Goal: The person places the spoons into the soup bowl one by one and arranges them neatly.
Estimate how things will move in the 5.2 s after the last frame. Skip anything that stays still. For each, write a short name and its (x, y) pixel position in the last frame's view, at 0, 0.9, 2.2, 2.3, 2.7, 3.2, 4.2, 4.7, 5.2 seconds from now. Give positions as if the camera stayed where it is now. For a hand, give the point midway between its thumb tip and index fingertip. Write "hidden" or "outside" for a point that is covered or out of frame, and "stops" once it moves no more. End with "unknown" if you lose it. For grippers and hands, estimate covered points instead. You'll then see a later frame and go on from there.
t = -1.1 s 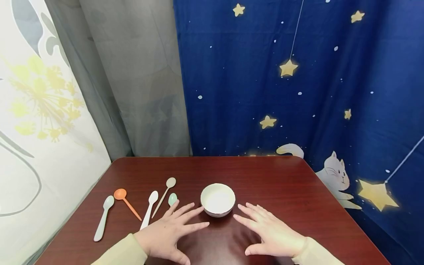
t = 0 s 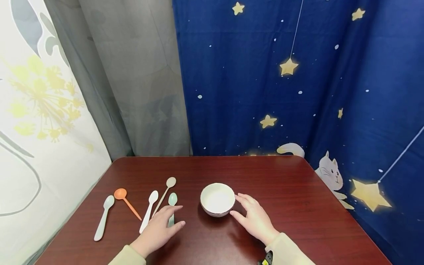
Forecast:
mint green plastic spoon: (172, 213) (171, 213) (175, 207) (176, 208) (177, 206) (177, 206) stops
left hand: (179, 215) (170, 212) (171, 211) (171, 211) (171, 210) (171, 211) (167, 215) (167, 212) (166, 209)

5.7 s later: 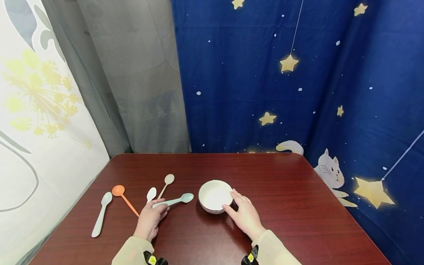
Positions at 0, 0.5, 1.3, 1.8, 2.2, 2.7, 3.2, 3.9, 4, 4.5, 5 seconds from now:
mint green plastic spoon: (174, 201) (173, 203) (175, 201) (178, 201) (179, 197) (180, 195) (185, 188) (199, 178) (200, 177) (204, 180) (211, 183)
left hand: (161, 203) (160, 204) (161, 198) (160, 192) (162, 188) (168, 182) (175, 174) (192, 164) (194, 164) (199, 166) (208, 169)

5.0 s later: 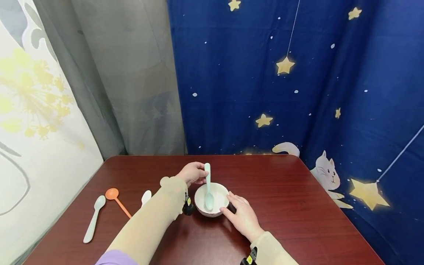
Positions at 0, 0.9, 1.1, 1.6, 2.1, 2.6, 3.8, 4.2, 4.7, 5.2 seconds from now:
beige thin-handled spoon: (164, 180) (164, 180) (164, 180) (164, 180) (164, 180) (164, 180) (164, 180) (164, 180) (164, 180) (160, 201)
left hand: (205, 172) (207, 177) (207, 177) (203, 175) (193, 176) (183, 181) (159, 193) (153, 196) (150, 199) (149, 199)

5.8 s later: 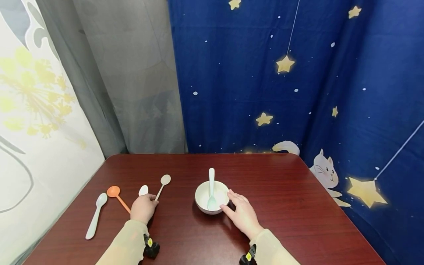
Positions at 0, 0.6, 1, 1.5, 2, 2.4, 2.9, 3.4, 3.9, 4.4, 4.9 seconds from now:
beige thin-handled spoon: (158, 194) (166, 195) stops
left hand: (152, 201) (159, 202) (160, 204) (159, 204) (160, 203) (158, 202) (156, 200) (156, 195) (154, 191) (153, 188) (155, 185)

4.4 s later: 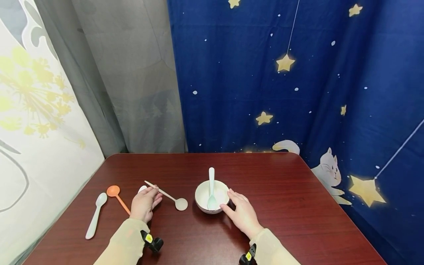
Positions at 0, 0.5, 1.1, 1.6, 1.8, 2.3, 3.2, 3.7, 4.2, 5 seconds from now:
beige thin-handled spoon: (166, 194) (168, 193) (173, 184) (180, 178) (184, 177) (195, 177) (206, 184) (206, 186) (207, 186) (209, 188)
left hand: (153, 188) (155, 184) (160, 173) (170, 167) (175, 165) (187, 164) (199, 172) (200, 174) (202, 174) (204, 179)

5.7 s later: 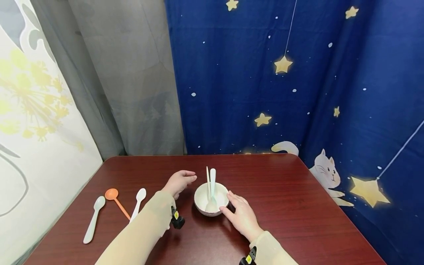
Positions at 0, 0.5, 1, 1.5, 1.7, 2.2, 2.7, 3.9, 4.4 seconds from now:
left hand: (192, 177) (181, 178) (168, 181) (156, 185) (152, 187) (142, 191) (135, 196) (131, 209) (134, 211)

